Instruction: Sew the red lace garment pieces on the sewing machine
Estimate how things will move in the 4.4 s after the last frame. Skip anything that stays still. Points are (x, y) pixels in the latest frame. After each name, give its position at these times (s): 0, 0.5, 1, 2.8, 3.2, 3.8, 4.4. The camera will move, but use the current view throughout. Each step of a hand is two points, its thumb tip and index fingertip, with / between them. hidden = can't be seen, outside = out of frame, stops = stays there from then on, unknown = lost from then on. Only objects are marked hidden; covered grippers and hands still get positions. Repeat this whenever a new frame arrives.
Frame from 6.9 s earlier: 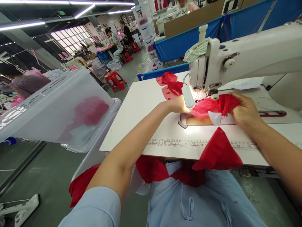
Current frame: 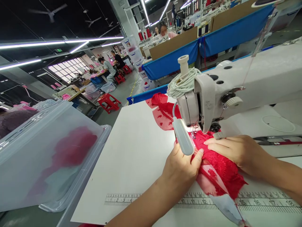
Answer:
red lace piece with white lining: (216, 167) (218, 167) (215, 165) (211, 161) (210, 161) (210, 159) (205, 147)
left hand: (192, 155)/(201, 150) (193, 155)/(202, 150) (192, 154)/(199, 149) (219, 183)/(198, 147) (222, 188)/(199, 150) (204, 181)/(192, 171) (187, 152)/(196, 156)
right hand: (218, 149)/(209, 152) (216, 145)/(216, 154) unknown

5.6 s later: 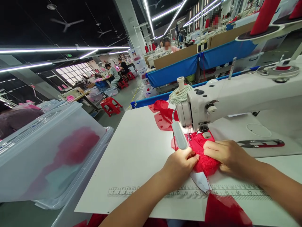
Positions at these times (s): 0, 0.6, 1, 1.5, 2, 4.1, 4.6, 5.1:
red lace piece with white lining: (202, 154) (201, 156) (202, 156) (200, 154) (199, 151) (194, 145) (193, 143) (193, 142)
left hand: (192, 160)/(194, 161) (206, 180)/(195, 161) (206, 182)/(196, 160) (206, 175)/(195, 157) (206, 174)/(194, 149) (213, 186)/(195, 153) (210, 178)/(194, 150) (208, 172)/(193, 156)
right hand: (219, 157)/(214, 162) (220, 161)/(209, 161) (220, 162)/(207, 161) (221, 158)/(207, 157) (218, 151)/(206, 153) (207, 152)/(209, 160) (206, 148)/(206, 154) (209, 151)/(204, 156)

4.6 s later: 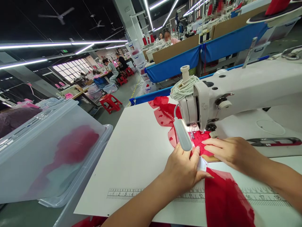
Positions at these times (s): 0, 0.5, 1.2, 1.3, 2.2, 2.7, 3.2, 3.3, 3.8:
red lace piece with white lining: (197, 142) (197, 140) (196, 140) (197, 141) (196, 139) (196, 138) (194, 137) stops
left hand: (218, 182)/(198, 149) (215, 174)/(197, 156) (204, 164)/(197, 155) (202, 162)/(196, 157) (194, 157)/(197, 163) (197, 156)/(195, 161) (194, 153)/(193, 153) (194, 152)/(193, 151) (189, 152)/(197, 148)
right hand: (212, 148)/(211, 153) (215, 151)/(210, 156) (214, 149)/(208, 152) (215, 146)/(209, 151) (215, 151)/(203, 153) (215, 149)/(204, 152) (216, 146)/(204, 150) (215, 145)/(203, 149) (213, 143)/(203, 146)

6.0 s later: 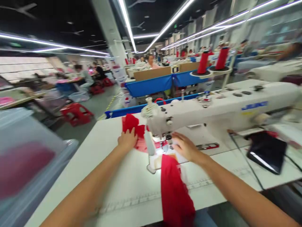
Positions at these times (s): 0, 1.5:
red lace piece with white lining: (145, 144) (138, 169)
red mesh fabric piece: (175, 189) (176, 206)
red lace and mesh piece: (132, 125) (106, 149)
left hand: (134, 138)/(131, 135) (135, 158)/(134, 155)
right hand: (171, 145)/(166, 140) (162, 182)/(155, 182)

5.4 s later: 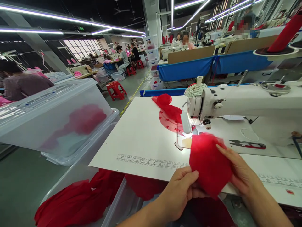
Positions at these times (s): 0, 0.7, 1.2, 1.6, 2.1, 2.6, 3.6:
red mesh fabric piece: (210, 163) (210, 167) (208, 170) (201, 170) (205, 169) (203, 169) (208, 169)
left hand: (204, 169)/(209, 179) (193, 178)/(193, 167) (203, 157)/(197, 154) (206, 144)/(193, 153) (190, 150)/(197, 146) (190, 149)/(192, 152) (199, 148)/(194, 147)
right hand: (213, 145)/(204, 141) (227, 157)/(228, 161) (224, 157)/(227, 167) (208, 163)/(203, 167) (222, 170)/(220, 173) (200, 150)/(191, 148) (200, 146)/(191, 139)

